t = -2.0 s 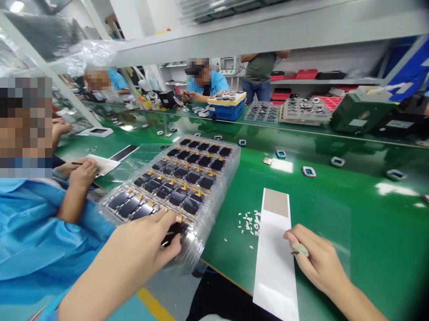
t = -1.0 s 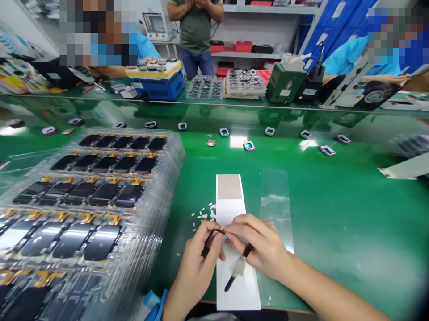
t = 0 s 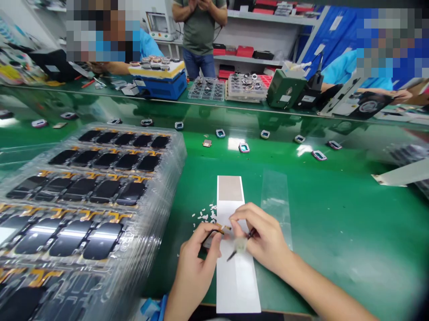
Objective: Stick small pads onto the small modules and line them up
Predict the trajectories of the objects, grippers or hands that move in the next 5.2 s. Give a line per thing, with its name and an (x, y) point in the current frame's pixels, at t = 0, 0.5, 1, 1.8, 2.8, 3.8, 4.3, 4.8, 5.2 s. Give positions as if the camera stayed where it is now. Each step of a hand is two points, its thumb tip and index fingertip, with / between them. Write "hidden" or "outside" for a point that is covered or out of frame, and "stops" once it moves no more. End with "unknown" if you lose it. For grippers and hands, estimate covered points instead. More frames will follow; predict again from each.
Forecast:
black tweezers with taped handle: (241, 244) (230, 259) (227, 256) (241, 217) (246, 229) (242, 221) (266, 187) (268, 186) (269, 189)
small black screen module with orange flex cable: (213, 236) (211, 235) (214, 237) (216, 241) (215, 241) (217, 240) (240, 237) stops
left hand: (219, 233)/(223, 234) (218, 233)/(221, 234) (219, 234)/(224, 236) (215, 237)/(215, 241) (212, 234)/(213, 238) (219, 236)/(214, 237) (242, 238)/(247, 227) stops
right hand: (234, 224)/(230, 228) (228, 232)/(220, 228) (229, 231)/(222, 234) (218, 229)/(224, 238) (222, 232)/(222, 243) (228, 221)/(227, 232) (248, 189)/(254, 188) (250, 188)/(256, 189) (250, 193)/(255, 194)

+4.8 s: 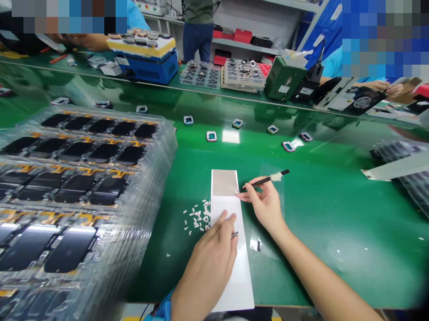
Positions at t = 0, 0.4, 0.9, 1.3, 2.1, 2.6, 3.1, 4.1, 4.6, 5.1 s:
black tweezers with taped handle: (264, 181) (265, 184) (259, 181) (268, 178) (280, 238) (280, 237) (280, 243) (307, 255) (306, 254) (304, 252)
small black screen module with orange flex cable: (234, 235) (233, 232) (232, 232) (231, 231) (223, 238) (223, 238) (221, 238) (250, 252) stops
small grey square pad: (234, 193) (234, 195) (234, 197) (238, 196) (227, 237) (227, 236) (226, 236) hidden hidden hidden
left hand: (236, 237)/(242, 225) (234, 235)/(240, 224) (233, 234)/(238, 224) (232, 231)/(236, 227) (218, 229)/(222, 231) (218, 228)/(220, 233) (221, 229)/(217, 231) (256, 254)/(258, 255) (254, 252)/(258, 252) (251, 253)/(256, 252)
right hand: (246, 183)/(251, 183) (245, 189)/(250, 189) (242, 190)/(245, 190) (252, 187)/(255, 187) (255, 231)/(261, 233) (253, 230)/(259, 233) (253, 233)/(259, 236) (277, 249)/(277, 249) stops

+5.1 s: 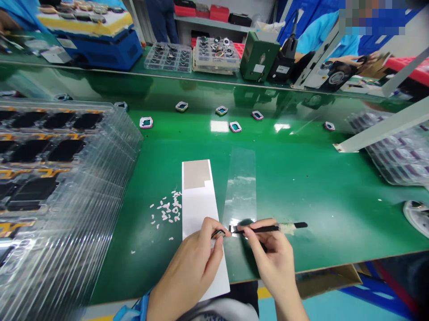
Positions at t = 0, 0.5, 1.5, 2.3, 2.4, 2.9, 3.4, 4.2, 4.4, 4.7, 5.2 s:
black tweezers with taped handle: (271, 228) (298, 242) (272, 244) (264, 238) (264, 238) (263, 235) (265, 239) (264, 238) (265, 239) (264, 238) (262, 232)
small black screen module with orange flex cable: (219, 234) (218, 235) (208, 227) (207, 223) stops
left hand: (219, 237)/(226, 235) (225, 237)/(230, 238) (213, 231)/(222, 207) (206, 229)/(213, 197) stops
right hand: (247, 229)/(248, 231) (266, 235)/(273, 237) (236, 233)/(241, 238) (230, 227)/(234, 232) (231, 227)/(235, 232) (229, 226)/(234, 230) (231, 228)/(235, 232) (231, 227)/(235, 232) (230, 228)/(233, 233) (230, 228)/(234, 231) (232, 225)/(236, 229)

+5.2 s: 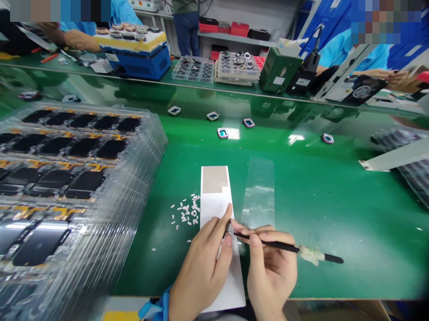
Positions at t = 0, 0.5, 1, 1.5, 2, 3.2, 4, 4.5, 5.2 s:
black tweezers with taped handle: (289, 247) (287, 243) (285, 242) (288, 248) (291, 254) hidden hidden outside (242, 122)
small black screen module with orange flex cable: (228, 228) (228, 228) (228, 228) (228, 228) (228, 229) (190, 302) outside outside (232, 133)
small black screen module with orange flex cable: hidden hidden hidden hidden hidden hidden outside hidden (170, 240)
left hand: (227, 236)/(233, 204) (227, 235)/(233, 203) (227, 235)/(232, 203) (225, 233)/(233, 204) (227, 235)/(232, 203) (168, 300)/(189, 273) outside unknown

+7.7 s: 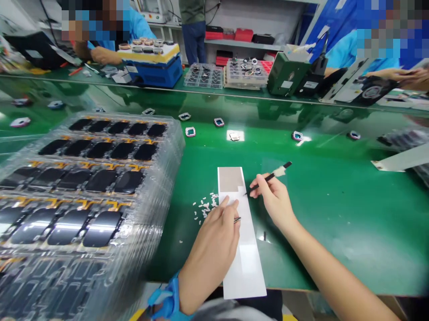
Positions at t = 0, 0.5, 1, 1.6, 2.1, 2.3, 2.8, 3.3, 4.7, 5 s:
black tweezers with taped handle: (269, 177) (266, 177) (301, 221) (300, 223) (298, 222) (293, 216) (310, 239) (308, 238) (339, 251) (325, 249)
small black screen module with orange flex cable: (237, 218) (239, 211) (236, 215) (237, 216) (236, 217) (236, 216) (254, 233) (254, 234) (248, 229) (245, 226)
small grey square pad: (234, 189) (237, 190) (239, 214) (241, 215) (240, 215) (240, 215) hidden hidden hidden hidden
left hand: (237, 221)/(242, 221) (238, 213)/(244, 207) (232, 205)/(234, 212) (233, 208)/(239, 212) (235, 208)/(236, 213) (239, 209)/(234, 215) (263, 235)/(261, 239) (261, 238)/(259, 241) (257, 231)/(265, 215) (246, 226)/(258, 209)
right hand: (256, 174)/(254, 184) (250, 179)/(253, 180) (270, 215)/(277, 216) (267, 216)/(277, 218) (267, 216)/(275, 218) (269, 212)/(275, 212) (281, 236)/(282, 235) (281, 236)/(282, 236) (287, 238)/(302, 240) (281, 236)/(294, 239)

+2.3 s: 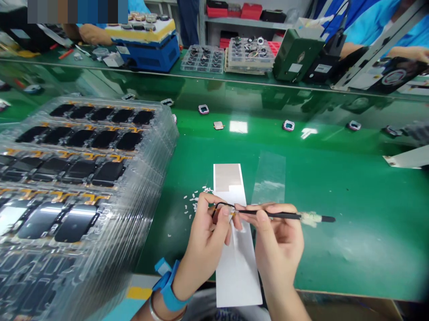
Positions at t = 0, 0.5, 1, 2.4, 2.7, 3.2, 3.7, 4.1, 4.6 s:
black tweezers with taped handle: (287, 216) (306, 238) (303, 238) (336, 260) (320, 256) (311, 248) (313, 251) stops
small black screen module with orange flex cable: (225, 212) (246, 229) (245, 231) (239, 226) (235, 222) (237, 218) stops
left hand: (228, 205)/(223, 211) (254, 232)/(252, 236) (252, 234)/(251, 238) (248, 228)/(258, 212) (236, 223)/(251, 205) (239, 223)/(247, 195) stops
right hand: (261, 210)/(267, 210) (274, 234)/(275, 232) (274, 233)/(275, 234) (279, 239)/(294, 244) (271, 236)/(285, 242) (267, 231)/(277, 235) (267, 232)/(278, 237) (266, 231)/(276, 235) (263, 232)/(272, 236)

